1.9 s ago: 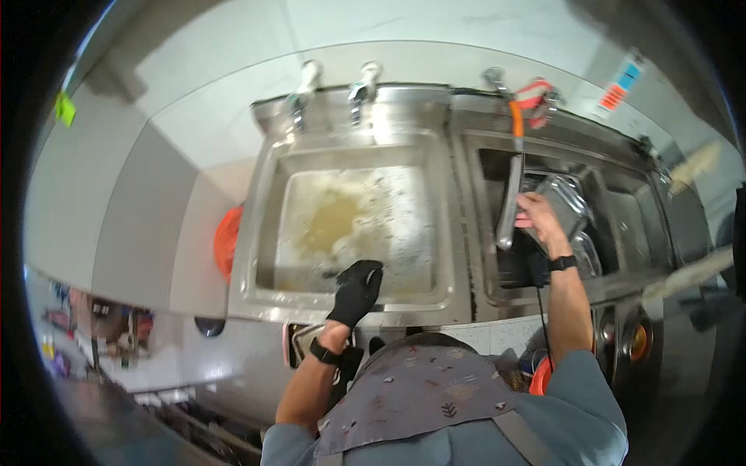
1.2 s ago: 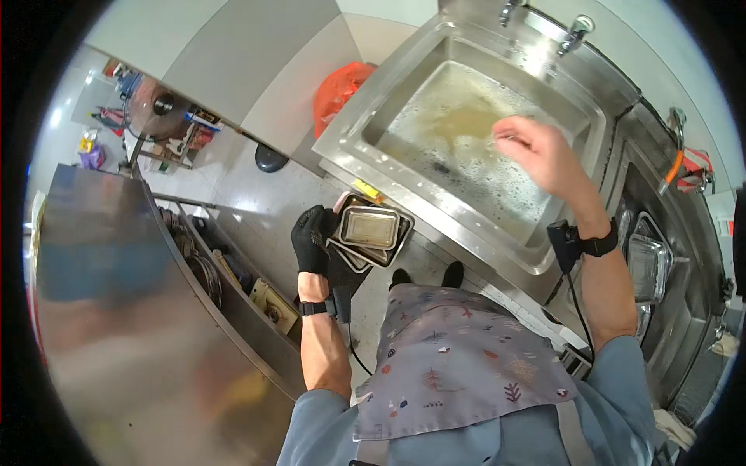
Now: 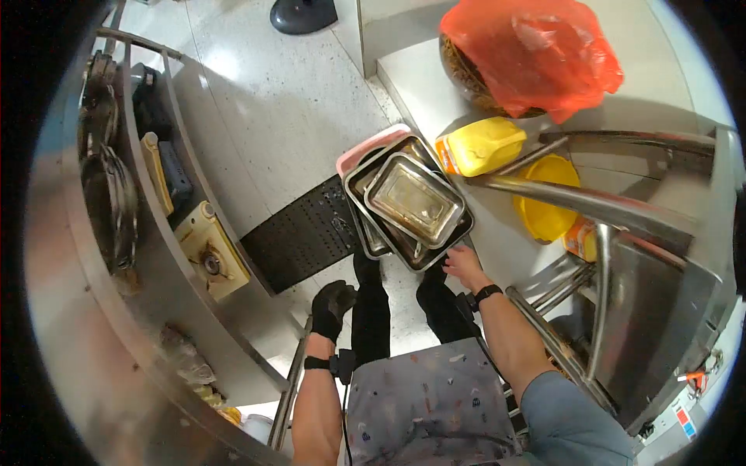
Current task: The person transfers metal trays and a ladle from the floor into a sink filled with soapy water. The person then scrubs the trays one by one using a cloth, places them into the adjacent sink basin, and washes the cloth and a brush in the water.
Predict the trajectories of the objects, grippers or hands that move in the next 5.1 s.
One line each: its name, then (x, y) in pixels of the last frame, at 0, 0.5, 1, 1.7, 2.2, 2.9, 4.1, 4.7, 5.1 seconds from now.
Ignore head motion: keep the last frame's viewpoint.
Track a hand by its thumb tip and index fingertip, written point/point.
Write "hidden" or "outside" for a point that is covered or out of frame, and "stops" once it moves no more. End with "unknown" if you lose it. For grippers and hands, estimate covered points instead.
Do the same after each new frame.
greasy metal tray: (414, 200) (408, 196) (377, 242) hidden (695, 393) hidden hidden hidden hidden
large deep metal tray: (409, 204) (409, 204) (409, 204) (409, 204) (409, 204) (409, 204) (405, 202) (358, 218) (300, 229)
metal ladle: hidden hidden (424, 200) (424, 200) (424, 200) (424, 200) (426, 209) (376, 235) (311, 241)
left hand: (334, 286)/(342, 281) (387, 283)/(384, 277) (379, 285)/(380, 276) unknown
right hand: (448, 250)/(451, 247) (434, 223)/(438, 225) (427, 278)/(424, 277) unknown

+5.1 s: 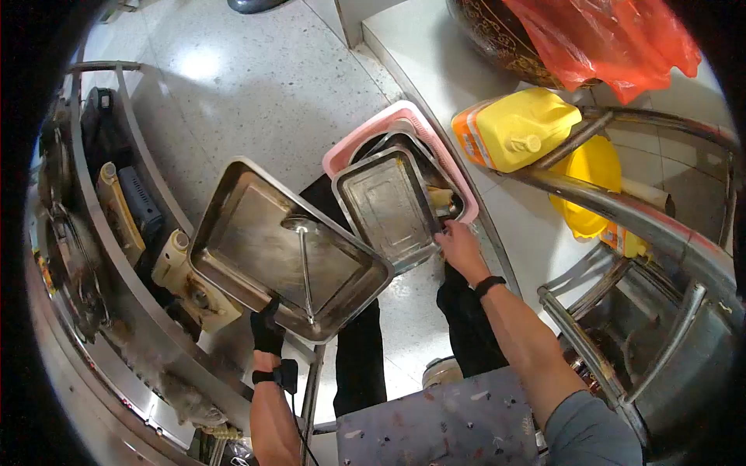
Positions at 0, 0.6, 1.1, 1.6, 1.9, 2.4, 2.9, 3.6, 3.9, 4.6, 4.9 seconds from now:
large deep metal tray: (289, 250) (319, 238) (316, 244) (269, 265) (179, 275) hidden hidden hidden hidden hidden hidden
metal ladle: (304, 266) (336, 255) (331, 261) (289, 279) (211, 288) hidden hidden hidden hidden hidden hidden
shallow rectangular metal tray: (388, 210) (388, 204) (403, 222) (450, 299) (443, 373) outside hidden hidden hidden hidden (710, 371)
rectangular metal tray with yellow stain: (420, 175) (403, 172) (402, 195) (459, 271) (459, 347) outside hidden hidden hidden hidden hidden
left hand: (276, 304)/(273, 297) (306, 294)/(302, 286) (304, 298)/(301, 290) (258, 326)/(263, 318) (185, 351)/(190, 343) unknown
right hand: (438, 234)/(448, 226) (425, 197)/(447, 164) (436, 213)/(442, 198) (487, 287)/(485, 281) (496, 355)/(492, 343) outside unknown

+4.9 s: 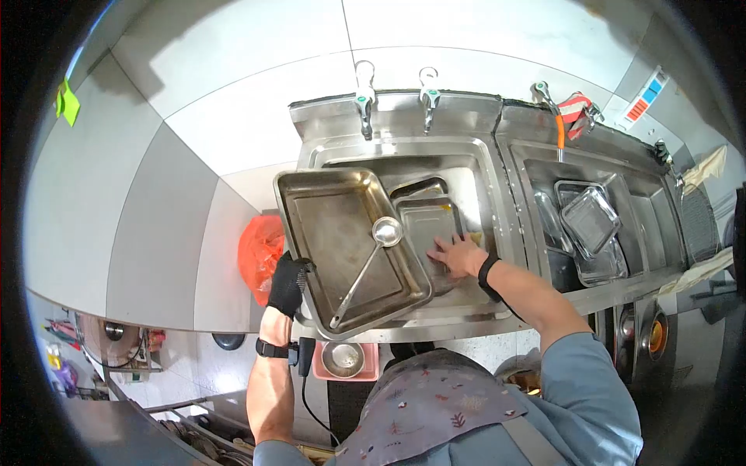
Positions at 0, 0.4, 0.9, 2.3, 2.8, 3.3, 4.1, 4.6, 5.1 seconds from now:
large deep metal tray: (352, 249) (362, 240) (379, 218) (362, 232) stops
metal ladle: (362, 270) (377, 258) (383, 246) hidden hidden hidden hidden hidden hidden
shallow rectangular metal tray: (430, 245) (439, 246) hidden hidden (406, 240) (404, 209) (414, 230) (433, 235) (430, 239)
dark gray cloth: hidden hidden hidden hidden hidden (416, 265) (447, 259) (428, 226) (429, 188)
left hand: (307, 266)/(310, 260) (323, 251)/(315, 239) (339, 212)/(335, 201) (406, 271)/(395, 269) (375, 237)/(374, 234) (367, 211)/(366, 206) (384, 241)/(380, 223) (403, 250)/(409, 234) (395, 260)/(399, 240)
right hand: (450, 278)/(430, 251) (457, 277)/(438, 258) (464, 265)/(451, 262) (465, 270)/(463, 265) (463, 255)/(454, 239) (420, 284)/(409, 284) (454, 237)/(453, 235) (423, 253)/(418, 238) (433, 201)/(429, 187)

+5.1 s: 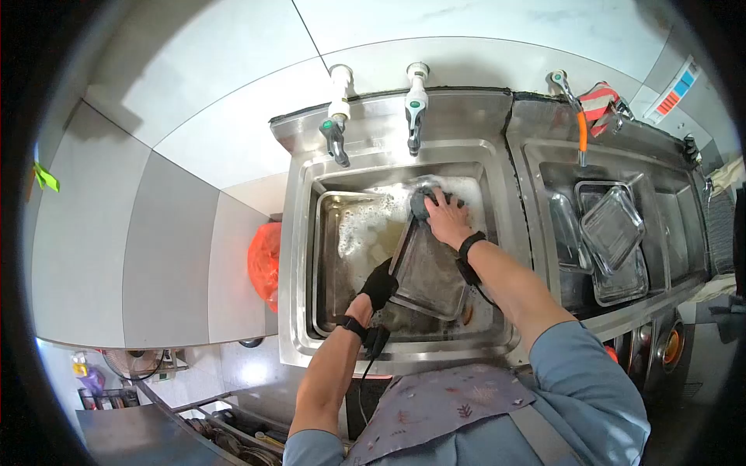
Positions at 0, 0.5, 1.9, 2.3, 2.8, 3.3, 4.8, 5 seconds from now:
shallow rectangular metal tray: (431, 259) (429, 253) (427, 253) (425, 257) (428, 262) (427, 267) (408, 249) (403, 253)
dark gray cloth: (429, 203) (415, 226) (398, 281) (414, 306) (445, 237) (397, 246) (416, 288) (426, 278)
left hand: (393, 284)/(398, 261) (397, 281)/(401, 258) (398, 282)/(394, 261) (397, 287)/(394, 276) (395, 286)/(388, 275) (400, 291)/(393, 279) (360, 245)/(356, 243) (354, 247)/(353, 246)
right hand: (434, 219)/(429, 202) (421, 246)/(421, 229) (400, 287)/(403, 271) (424, 306)/(413, 301) (452, 238)/(445, 228) (398, 266)/(394, 250) (406, 317)/(395, 299) (423, 301)/(415, 283)

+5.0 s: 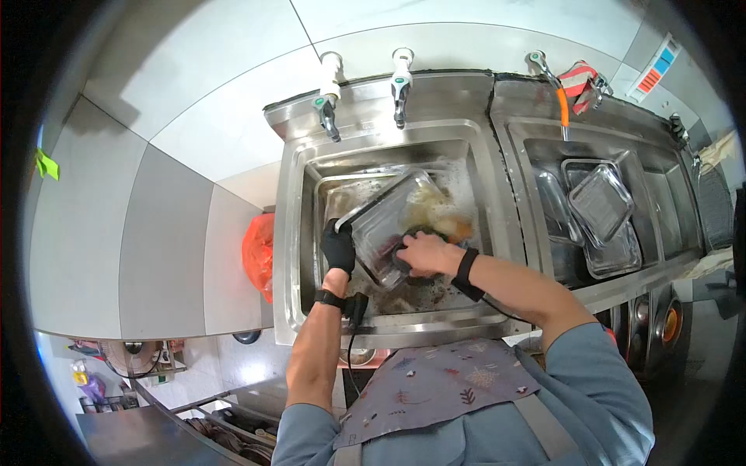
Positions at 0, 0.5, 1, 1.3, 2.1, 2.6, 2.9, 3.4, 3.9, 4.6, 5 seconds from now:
shallow rectangular metal tray: (394, 227) (369, 220) (368, 214) (360, 215) (383, 229) (395, 233) (396, 240) (391, 240) (403, 236) (387, 239) (385, 227)
dark gray cloth: (417, 250) (446, 204) (445, 191) (435, 183) (423, 228) (375, 238) (375, 213) (427, 214) (387, 239) (419, 278) (399, 213)
left hand: (347, 223)/(345, 222) (316, 224)/(316, 222) (316, 226)/(317, 225) (310, 229)/(309, 226) (337, 228)/(337, 224) (348, 234)/(347, 230) (351, 238)/(351, 235) (351, 232)/(351, 229) (351, 222)/(371, 227) (362, 246)/(358, 248) (363, 242)/(357, 239)
right hand: (416, 273)/(407, 256) (450, 199)/(452, 185) (437, 184)/(442, 174) (440, 184)/(442, 169) (429, 228)/(429, 224) (377, 244)/(372, 221) (379, 228)/(369, 216) (426, 226)/(429, 216) (387, 245)/(373, 234) (425, 293)/(413, 293) (402, 198)/(400, 193)

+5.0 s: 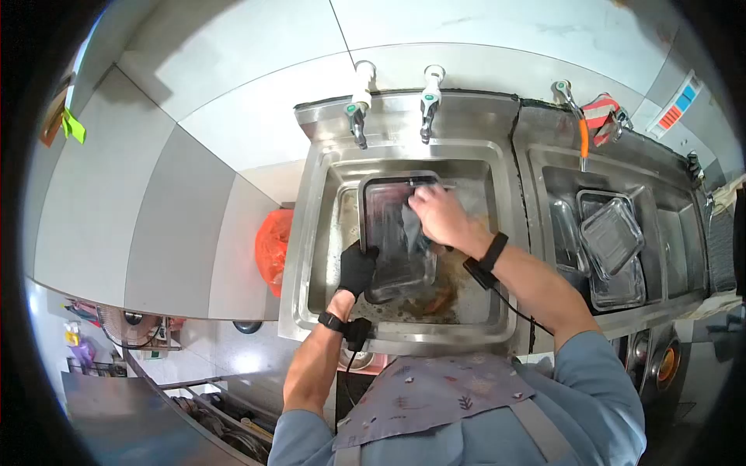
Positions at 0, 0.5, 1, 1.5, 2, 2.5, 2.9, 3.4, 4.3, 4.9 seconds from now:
shallow rectangular metal tray: (400, 236) (384, 226) (365, 223) (373, 218) (369, 239) (376, 248) (376, 242) (374, 240) (380, 241) (386, 248)
dark gray cloth: (415, 225) (419, 281) (440, 270) (440, 272) (444, 248) (443, 238) (434, 237) (365, 260) (367, 260) (377, 203)
left hand: (376, 248)/(371, 244) (364, 243)/(362, 245) (349, 243)/(349, 242) (360, 241)/(363, 249) (302, 242)/(333, 236) (335, 277)/(337, 260) (344, 256)/(352, 261) (363, 268)/(366, 256) (371, 270)/(372, 261) (381, 264)/(379, 250)
right hand: (419, 211)/(417, 206) (421, 268)/(416, 264) (442, 260)/(436, 244) (433, 247)/(441, 242) (437, 239)/(425, 226) (449, 264)/(437, 233) (435, 232)/(430, 215) (380, 272)/(358, 255) (377, 256)/(356, 242) (367, 196)/(360, 186)

